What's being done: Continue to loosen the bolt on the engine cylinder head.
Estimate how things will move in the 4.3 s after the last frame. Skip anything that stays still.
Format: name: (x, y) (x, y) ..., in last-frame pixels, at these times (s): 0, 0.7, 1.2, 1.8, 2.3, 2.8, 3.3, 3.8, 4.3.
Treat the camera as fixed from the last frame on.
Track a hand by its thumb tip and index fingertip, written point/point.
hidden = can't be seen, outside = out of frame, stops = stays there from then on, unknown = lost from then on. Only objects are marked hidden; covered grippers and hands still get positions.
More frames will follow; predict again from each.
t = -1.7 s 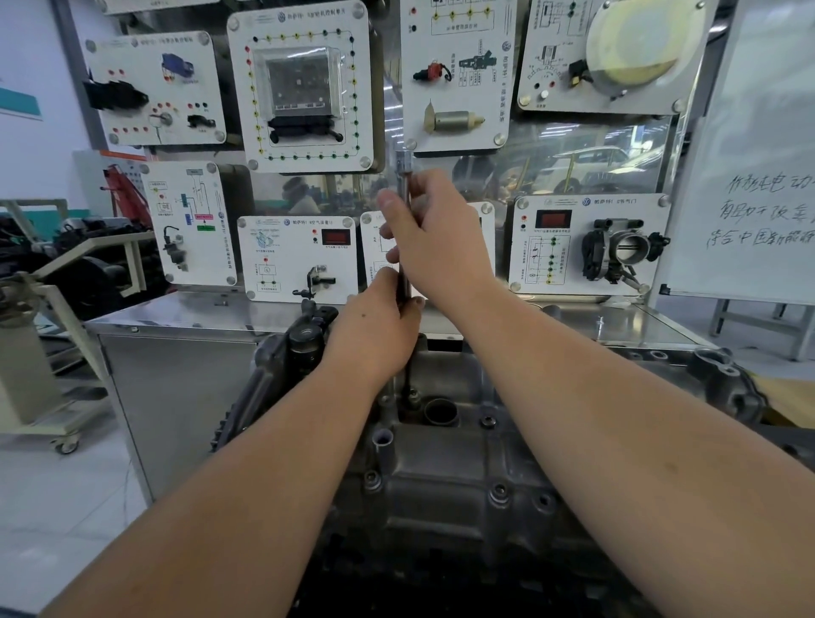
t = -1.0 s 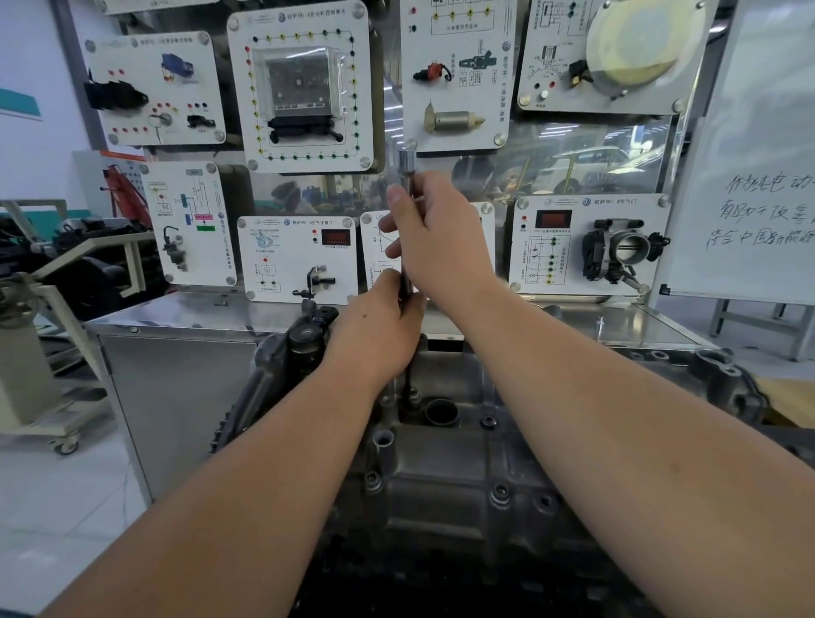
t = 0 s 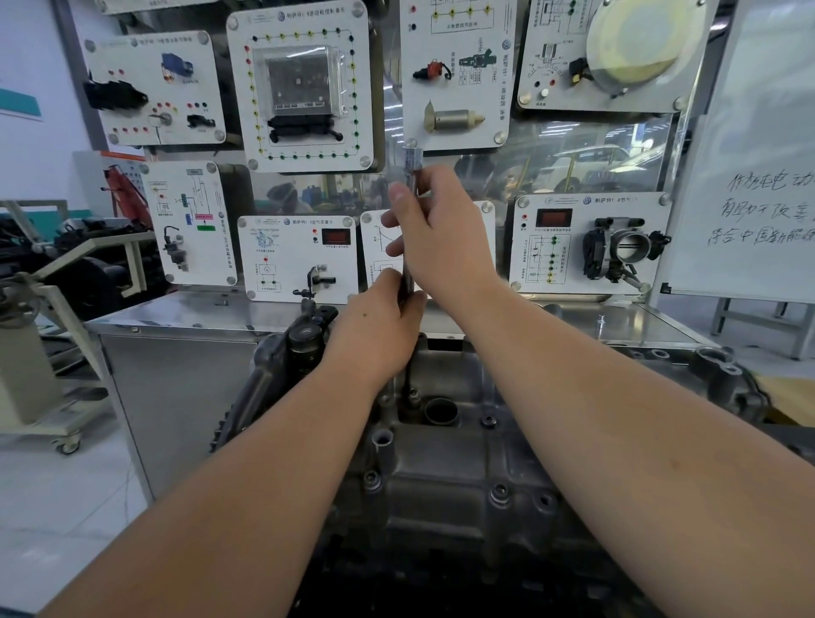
right hand: (397, 180)/(400, 185) (399, 179)/(392, 196) (401, 178)/(393, 197) (404, 174)/(400, 186) (384, 181)/(395, 191) (396, 175)/(387, 199) (400, 175)/(389, 201) (404, 173)/(411, 173) (389, 187)/(402, 165)

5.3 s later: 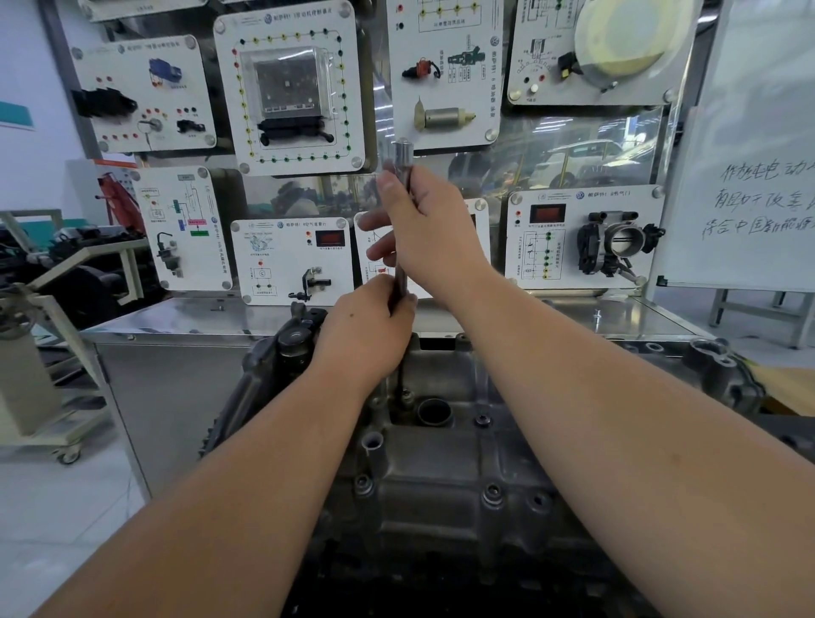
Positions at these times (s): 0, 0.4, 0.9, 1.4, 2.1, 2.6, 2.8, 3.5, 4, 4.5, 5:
left hand: (405, 290)/(396, 312) (410, 285)/(399, 309) (409, 284)/(394, 309) (411, 286)/(394, 301) (413, 290)/(396, 298) (410, 286)/(393, 299) (413, 287)/(397, 299) (405, 281)/(403, 296) (412, 284)/(400, 302) (411, 286)/(393, 303) (411, 286)/(393, 301)
right hand: (386, 174)/(375, 196) (393, 173)/(386, 192) (382, 179)/(387, 187) (372, 183)/(381, 176) (372, 180)/(385, 165) (374, 180)/(387, 170) (385, 182)/(382, 185) (384, 182)/(387, 205) (374, 184)/(384, 205) (383, 178)/(400, 175) (375, 182)/(384, 178)

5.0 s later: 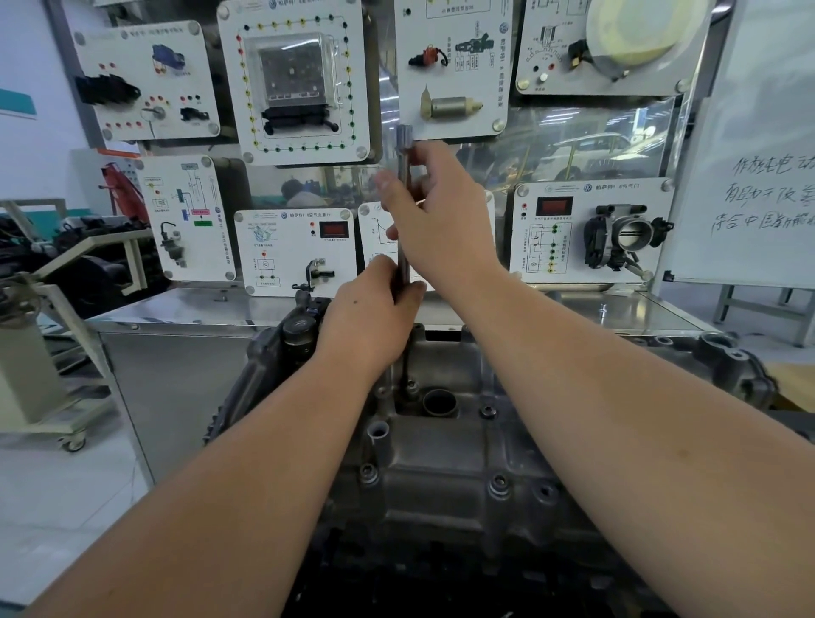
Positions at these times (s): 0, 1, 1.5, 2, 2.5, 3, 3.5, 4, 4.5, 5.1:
right hand: (382, 168)/(390, 165) (381, 164)/(390, 175) (387, 160)/(382, 176) (400, 161)/(399, 172) (392, 171)/(399, 179) (388, 160)/(395, 183) (389, 167)/(398, 178) (377, 165)/(394, 166) (393, 163)/(392, 186) (392, 167)/(384, 185)

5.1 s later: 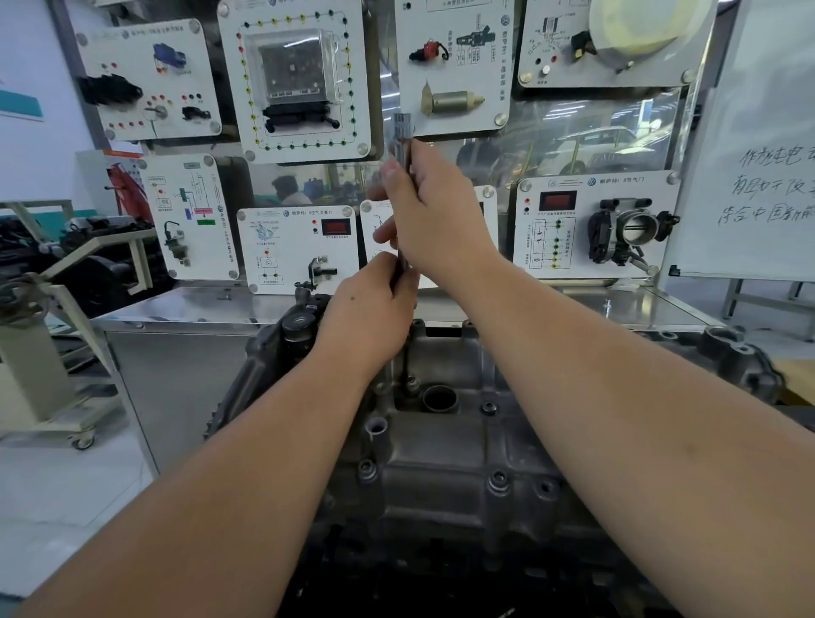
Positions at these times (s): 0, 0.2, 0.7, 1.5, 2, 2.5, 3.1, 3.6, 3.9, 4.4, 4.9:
right hand: (390, 162)/(382, 180) (372, 163)/(386, 166) (374, 160)/(383, 171) (376, 163)/(387, 144) (388, 164)/(401, 122) (391, 160)/(396, 150) (372, 174)/(389, 132) (380, 168)/(381, 157) (391, 162)/(395, 180) (392, 160)/(397, 143) (393, 154)/(392, 163)

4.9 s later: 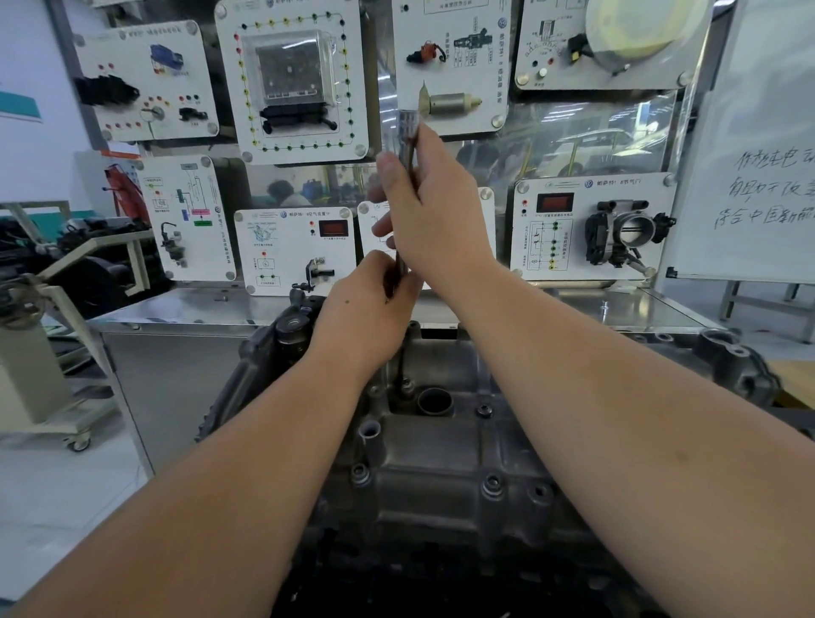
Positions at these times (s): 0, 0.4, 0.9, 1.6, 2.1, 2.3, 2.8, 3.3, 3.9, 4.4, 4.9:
right hand: (388, 155)/(388, 164) (376, 154)/(390, 138) (376, 162)/(395, 123) (376, 165)/(400, 123) (377, 164)/(383, 151) (391, 160)/(388, 174) (392, 150)/(389, 148) (391, 154)/(394, 171) (394, 142)/(391, 170) (387, 151)/(389, 178) (391, 156)/(390, 177)

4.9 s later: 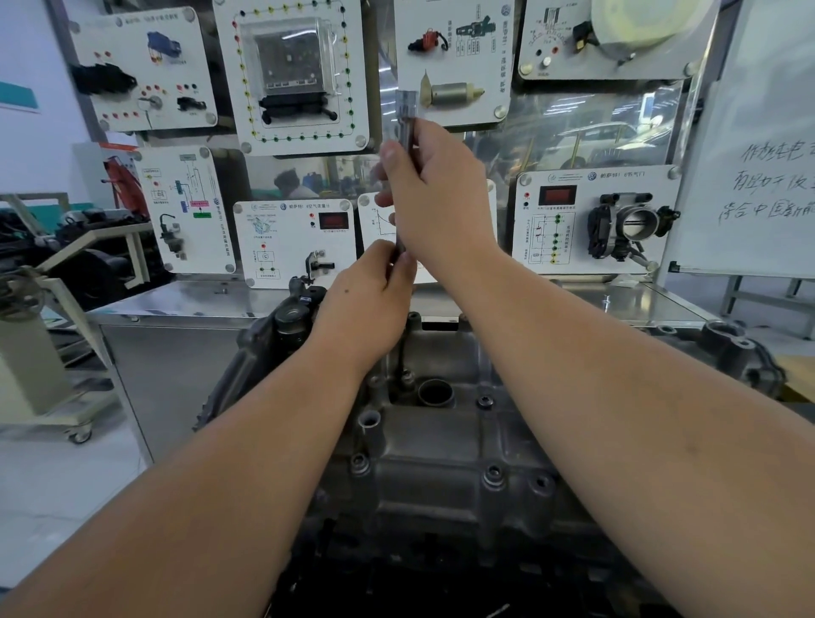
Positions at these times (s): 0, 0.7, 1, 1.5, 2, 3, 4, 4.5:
right hand: (392, 143)/(391, 165) (386, 132)/(386, 151) (383, 141)/(395, 130) (383, 131)/(394, 137) (377, 137)/(384, 152) (395, 144)/(386, 157) (389, 140)/(394, 149) (378, 134)/(385, 141)

